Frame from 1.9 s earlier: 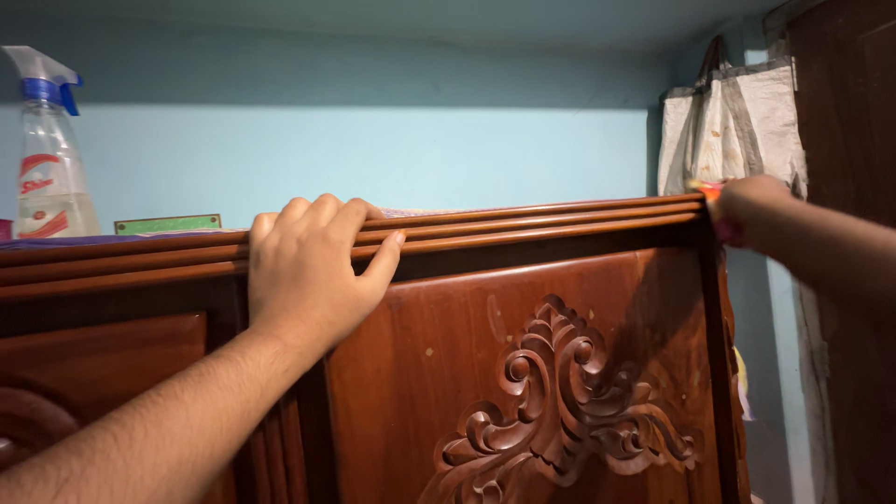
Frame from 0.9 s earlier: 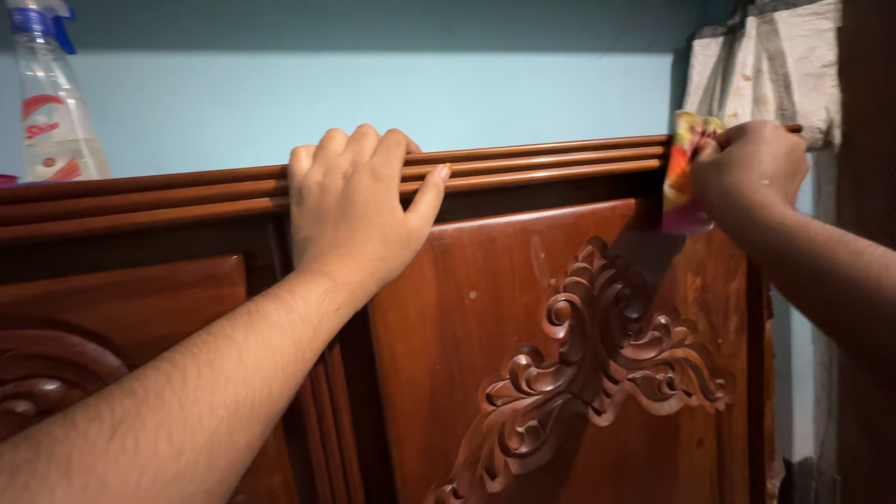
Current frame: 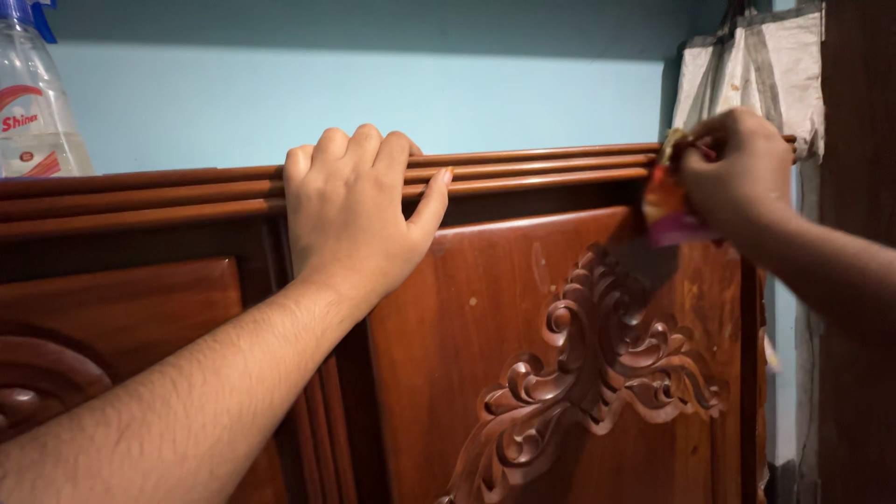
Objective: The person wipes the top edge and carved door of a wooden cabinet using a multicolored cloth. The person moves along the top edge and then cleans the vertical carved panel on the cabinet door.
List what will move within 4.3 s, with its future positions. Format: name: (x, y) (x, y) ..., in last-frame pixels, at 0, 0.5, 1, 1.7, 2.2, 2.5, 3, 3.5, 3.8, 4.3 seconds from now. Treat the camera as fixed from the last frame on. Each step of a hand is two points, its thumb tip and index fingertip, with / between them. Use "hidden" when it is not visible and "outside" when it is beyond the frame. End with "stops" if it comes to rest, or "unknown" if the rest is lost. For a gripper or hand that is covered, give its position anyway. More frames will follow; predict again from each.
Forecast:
multicolored cloth: (668, 193) (584, 204) (591, 203) (410, 217) (432, 204) (338, 247) (290, 304) (297, 323) (312, 305) (316, 290)
left hand: (438, 177)/(403, 169) (429, 181)/(394, 179) (375, 176)/(387, 168) (281, 176)/(290, 166) (255, 168)/(265, 176) (234, 178)/(252, 171) (256, 221)/(242, 134) (235, 224)/(238, 141) (230, 217)/(233, 136) (212, 215)/(241, 138)
right hand: (693, 164)/(703, 149) (604, 160)/(604, 156) (605, 158)/(617, 156) (428, 162)/(441, 156) (440, 150)/(450, 146) (338, 188)/(335, 171) (297, 260)/(289, 245) (306, 291)/(298, 279) (319, 263)/(315, 248) (327, 247)/(307, 226)

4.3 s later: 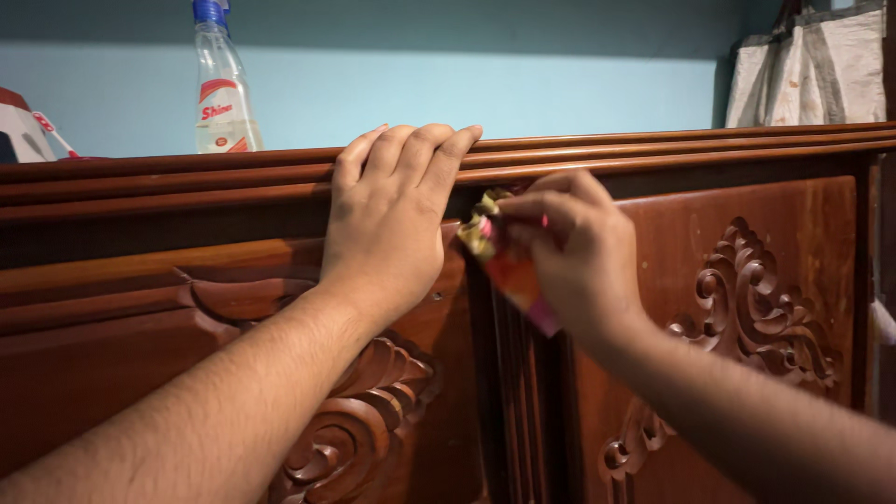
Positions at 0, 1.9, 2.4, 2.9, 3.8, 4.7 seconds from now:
multicolored cloth: (504, 263) (566, 175) (569, 174) (558, 183) (585, 190) (621, 200)
left hand: (421, 196)/(465, 127) (422, 200)/(453, 127) (425, 202)/(456, 127) (422, 202)/(449, 129) (413, 193)/(440, 129) (544, 192)/(532, 134)
right hand: (513, 226)/(501, 206) (613, 142)/(583, 148) (580, 210)/(563, 191) (600, 155)/(585, 164) (622, 174)/(597, 171) (648, 180)/(623, 182)

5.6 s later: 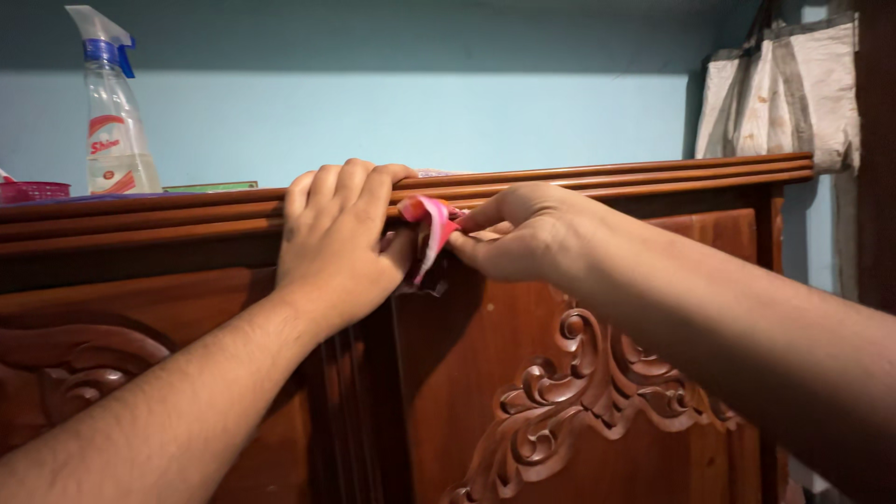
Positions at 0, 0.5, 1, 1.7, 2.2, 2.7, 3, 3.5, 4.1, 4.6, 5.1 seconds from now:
multicolored cloth: (428, 235) (422, 227) (516, 228) (518, 225) (531, 224) (569, 221) (636, 211) (676, 208) (713, 207) (707, 203) (685, 209)
left hand: (409, 231)/(401, 171) (410, 210)/(400, 173) (460, 214)/(418, 168) (410, 223)/(395, 165) (420, 223)/(393, 166) (533, 214)/(504, 165) (528, 217)/(502, 159) (531, 217)/(506, 160) (533, 215)/(507, 159) (533, 213)/(509, 159) (536, 211)/(515, 158)
right hand: (466, 216)/(443, 213) (449, 214)/(431, 212) (552, 200)/(526, 208) (565, 194)/(544, 206) (588, 195)/(564, 205) (618, 197)/(598, 201) (680, 187)/(667, 184) (711, 184)/(695, 185) (722, 184)/(703, 185) (744, 183)/(718, 189) (741, 185)/(716, 190)

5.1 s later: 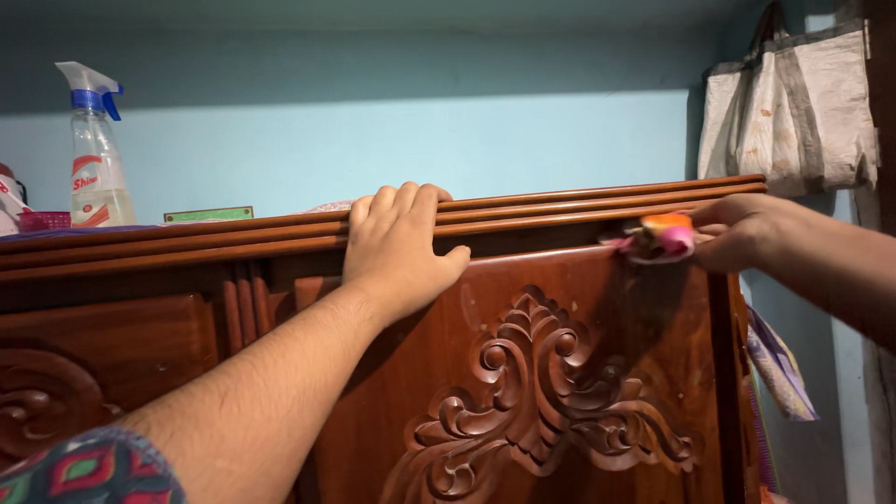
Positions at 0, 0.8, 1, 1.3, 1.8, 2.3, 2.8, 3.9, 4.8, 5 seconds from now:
multicolored cloth: (658, 239) (745, 235) (750, 242) (737, 228) (734, 237) (741, 250) (677, 237) (506, 248) (367, 266) (462, 255)
left hand: (460, 252)/(442, 198) (464, 248)/(448, 199) (464, 248)/(446, 198) (461, 248)/(443, 201) (460, 246)/(442, 199) (459, 245)/(442, 198) (459, 243)/(440, 197) (421, 218)/(435, 202) (319, 230)/(326, 213) (265, 238)/(270, 210)
right hand: (713, 216)/(689, 220) (780, 211)/(752, 213) (758, 213)/(751, 221) (739, 237)/(730, 243) (736, 253)/(731, 263) (740, 230)/(728, 244) (681, 231)/(661, 222) (556, 281)/(513, 248) (390, 279)/(369, 262) (460, 255)/(453, 245)

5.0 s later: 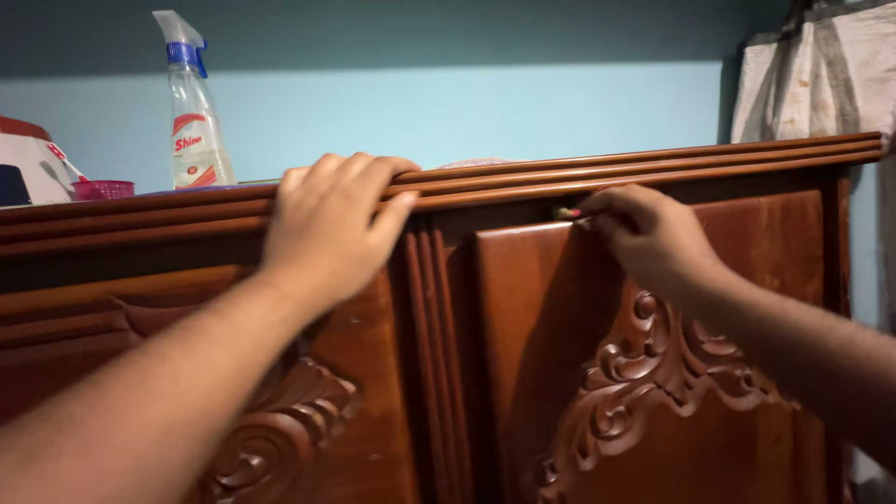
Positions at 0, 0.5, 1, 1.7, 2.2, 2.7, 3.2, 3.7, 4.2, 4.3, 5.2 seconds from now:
multicolored cloth: (580, 217) (427, 236) (397, 279) (408, 345) (393, 277) (388, 262) (390, 277) (388, 383) (405, 417) (401, 382) (396, 339)
left hand: (408, 199)/(404, 171) (377, 199)/(372, 165) (373, 201)/(372, 166) (379, 203)/(370, 168) (383, 200)/(373, 166) (338, 221)/(333, 169) (343, 226)/(317, 155) (339, 224)/(317, 155) (329, 232)/(308, 157) (320, 256)/(308, 171) (342, 319)/(326, 236)
right hand: (580, 217)/(567, 208) (445, 247)/(428, 239) (401, 275)/(397, 232) (413, 333)/(425, 319) (395, 262)/(398, 251) (406, 228)/(422, 228) (412, 260)/(422, 248) (387, 373)/(384, 352) (402, 413)/(394, 392) (398, 384)/(390, 361) (397, 339)/(382, 315)

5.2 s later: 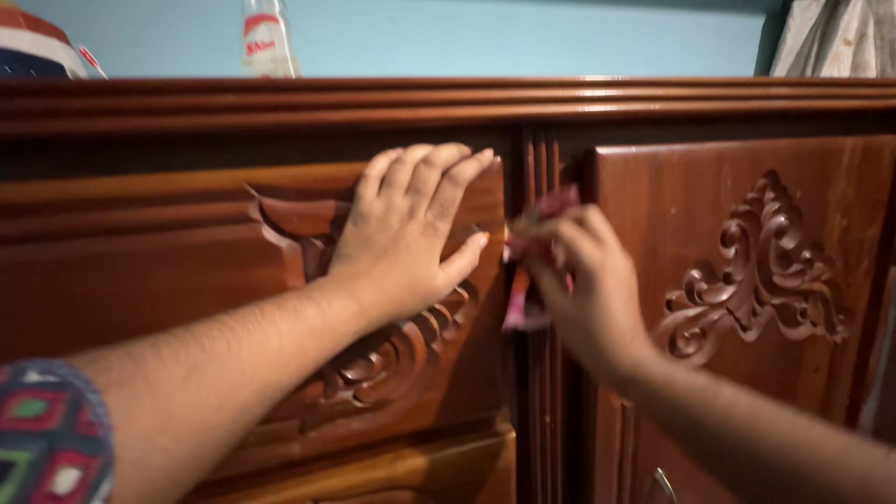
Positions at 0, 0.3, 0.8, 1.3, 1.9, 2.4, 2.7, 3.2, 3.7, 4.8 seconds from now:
multicolored cloth: (532, 260) (526, 273) (528, 308) (534, 294) (676, 150) (609, 157) (622, 133) (884, 115) (794, 157) (814, 138)
carved wooden cabinet door: (739, 322) (739, 322) (739, 322) (739, 322) (739, 322) (714, 317) (736, 323) (888, 377) (838, 350) outside
left hand: (477, 237)/(479, 147) (477, 250)/(476, 145) (476, 257)/(472, 148) (476, 253)/(475, 148) (470, 248)/(466, 147) (465, 243)/(461, 154) (459, 230)/(454, 150) outside/(855, 55) (786, 152)/(732, 149) (759, 153)/(712, 156)
right hand: (530, 261)/(522, 235) (526, 267)/(513, 243) (519, 312)/(507, 294) (519, 292)/(509, 281) (676, 139)/(671, 130) (614, 135)/(610, 132) (648, 116)/(631, 118) outside/(866, 114) (814, 142)/(765, 134) (814, 183)/(821, 117)

